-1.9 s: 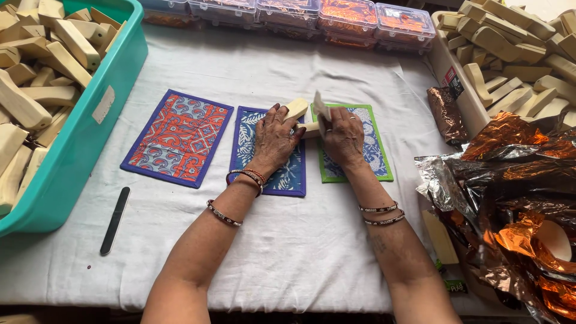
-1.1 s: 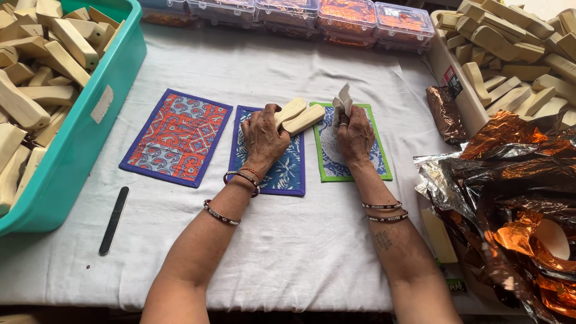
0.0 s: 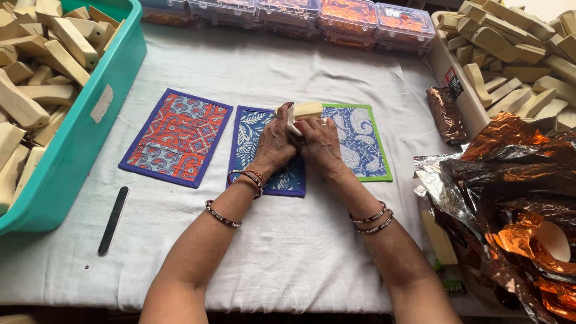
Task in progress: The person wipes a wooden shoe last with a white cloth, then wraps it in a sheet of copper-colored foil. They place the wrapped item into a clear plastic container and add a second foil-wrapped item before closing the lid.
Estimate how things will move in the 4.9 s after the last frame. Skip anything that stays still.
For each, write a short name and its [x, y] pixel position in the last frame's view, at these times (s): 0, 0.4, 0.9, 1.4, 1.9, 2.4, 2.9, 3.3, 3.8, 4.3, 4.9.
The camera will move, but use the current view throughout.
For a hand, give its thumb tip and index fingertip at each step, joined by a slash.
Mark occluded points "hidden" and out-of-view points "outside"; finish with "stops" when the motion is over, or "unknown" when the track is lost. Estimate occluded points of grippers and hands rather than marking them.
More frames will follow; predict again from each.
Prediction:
white cloth: [293, 123] [335, 109] [307, 115] [300, 118] [340, 107] [325, 110] [294, 124] [340, 108] [325, 112] [301, 119] [297, 122]
pale wooden shoe last: [316, 129] [311, 129] [303, 133] [298, 132] [312, 127] [309, 125] [311, 126] [312, 127] [309, 126] hidden hidden
left hand: [299, 138]/[290, 102] [303, 142]/[296, 107] [301, 141]/[292, 103] [303, 140]/[293, 107] [304, 138]/[293, 112] [303, 131]/[295, 122] [298, 135]/[299, 124] [303, 134]/[298, 125] [304, 134]/[297, 122] [304, 143]/[296, 102] [295, 123]/[291, 121]
right hand: [300, 138]/[294, 123] [333, 120]/[337, 115] [306, 123]/[312, 117] [307, 118]/[315, 110] [341, 117]/[345, 113] [330, 122]/[330, 113] [299, 133]/[299, 117] [344, 116]/[347, 109] [326, 117]/[331, 110] [296, 130]/[304, 123] [303, 125]/[309, 110]

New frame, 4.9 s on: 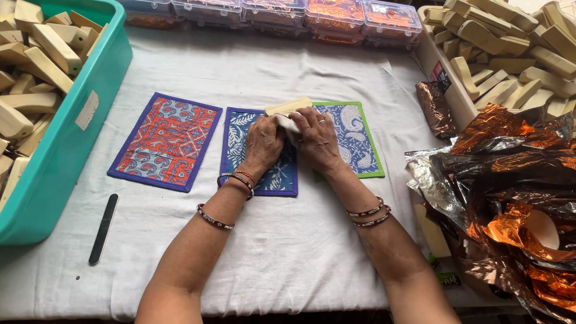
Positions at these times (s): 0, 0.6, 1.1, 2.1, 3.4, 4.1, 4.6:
white cloth: [288, 124] [312, 114] [345, 107] [362, 124] stops
pale wooden shoe last: [289, 107] [289, 107] [289, 107] [323, 103] [297, 122] [301, 120] [298, 113]
left hand: [287, 125]/[283, 123] [297, 138]/[287, 125] [293, 138]/[284, 119] [288, 133]/[282, 117] [298, 139]/[284, 111] [293, 142]/[280, 104] [293, 134]/[289, 106]
right hand: [295, 127]/[300, 112] [314, 114]/[318, 100] [342, 113]/[348, 101] [327, 115]/[333, 97] [303, 134]/[305, 112] [321, 110]/[319, 96] [300, 130]/[301, 103]

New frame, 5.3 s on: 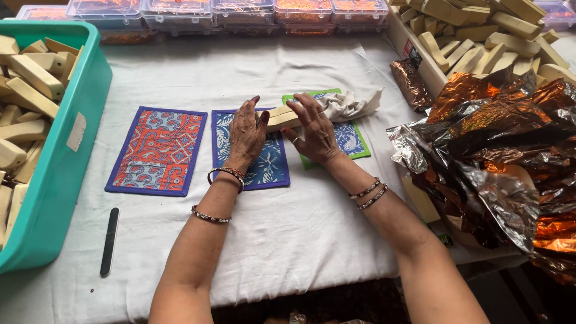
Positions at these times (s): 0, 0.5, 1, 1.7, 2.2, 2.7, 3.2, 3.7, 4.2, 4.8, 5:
white cloth: [349, 105] [349, 105] [349, 105] [349, 105] [349, 105] [349, 105] [349, 105] [349, 105] [371, 99] [404, 108] [404, 108]
pale wooden shoe last: [282, 121] [280, 124] [280, 124] [280, 125] [283, 123] [286, 122] [290, 121] stops
pale wooden shoe last: [280, 112] [278, 114] [278, 115] [280, 115] [301, 110] [322, 104] [344, 99] stops
copper and silver foil sheet: [490, 183] [490, 183] [498, 177] [368, 143] [280, 121] [264, 100] [239, 99] [268, 107] stops
left hand: [270, 113]/[258, 99] [266, 116]/[257, 103] [268, 120]/[257, 106] [269, 119]/[259, 106] [261, 118]/[264, 109] [265, 114]/[263, 109] [231, 102]/[231, 99] [282, 134]/[283, 113] [276, 134]/[271, 111] stops
right hand: [282, 130]/[291, 101] [412, 190]/[416, 182] [503, 191]/[517, 190] unknown

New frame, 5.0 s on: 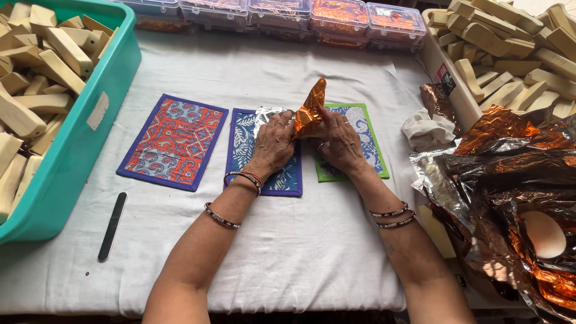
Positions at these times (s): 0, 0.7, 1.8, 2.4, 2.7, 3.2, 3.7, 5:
pale wooden shoe last: [313, 131] [357, 117] stops
copper and silver foil sheet: [293, 114] [290, 120] [314, 95] [295, 114] [295, 118] [297, 122] stops
left hand: [290, 138]/[293, 118] [316, 166]/[315, 140] [366, 157]/[361, 130] [318, 130]/[309, 116] [329, 124]/[322, 109] [311, 119]/[302, 100] [290, 132]/[279, 109] [317, 137]/[314, 133]
right hand: [319, 143]/[322, 105] [311, 135]/[324, 104] [320, 137]/[327, 122] [313, 149]/[318, 124] [312, 147]/[318, 121] [310, 147]/[316, 122] [310, 147]/[316, 123] [296, 163]/[296, 149]

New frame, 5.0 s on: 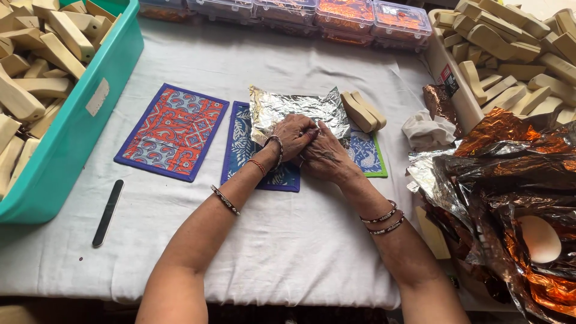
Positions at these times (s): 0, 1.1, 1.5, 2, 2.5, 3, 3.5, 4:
pale wooden shoe last: [358, 112] [359, 107] [358, 107] [311, 116] [330, 111] [321, 102] [306, 120] [302, 115]
pale wooden shoe last: [369, 110] [369, 104] [368, 104] [320, 111] [339, 107] [330, 95] [312, 114] [310, 108]
copper and silver foil sheet: [298, 115] [286, 87] [284, 118] [298, 115] [301, 117] [299, 115] [320, 110] [320, 108]
left hand: [315, 132]/[313, 128] [279, 110]/[273, 97] [322, 150]/[313, 119] [326, 167]/[324, 138] [289, 141]/[290, 127] [328, 164]/[323, 135] [297, 148]/[306, 138] [298, 141]/[275, 94]
right hand: [293, 157]/[294, 144] [360, 114]/[380, 105] [360, 112]/[379, 105] [316, 124]/[331, 105] [333, 121]/[349, 106] [327, 112]/[347, 92] [312, 130]/[320, 110] [311, 126]/[324, 103]

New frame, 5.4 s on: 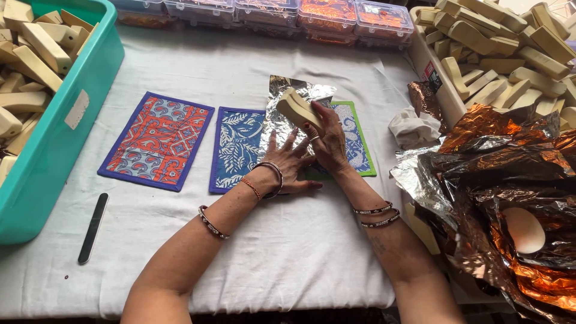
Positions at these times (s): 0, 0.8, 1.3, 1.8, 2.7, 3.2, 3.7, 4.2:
pale wooden shoe last: [294, 112] [288, 137] [286, 137] [287, 136] [287, 137] [287, 138] [287, 137] [292, 138]
pale wooden shoe last: [302, 105] [292, 127] [290, 127] [291, 127] stops
left hand: [320, 189]/[320, 153] [332, 185]/[323, 178] outside [303, 256]/[315, 246] unknown
right hand: [306, 124]/[317, 102] [293, 145]/[295, 121] [290, 145]/[292, 122] [291, 146]/[294, 123] [291, 146]/[293, 123] [291, 147]/[294, 124] [291, 146]/[294, 123] [295, 151]/[296, 124]

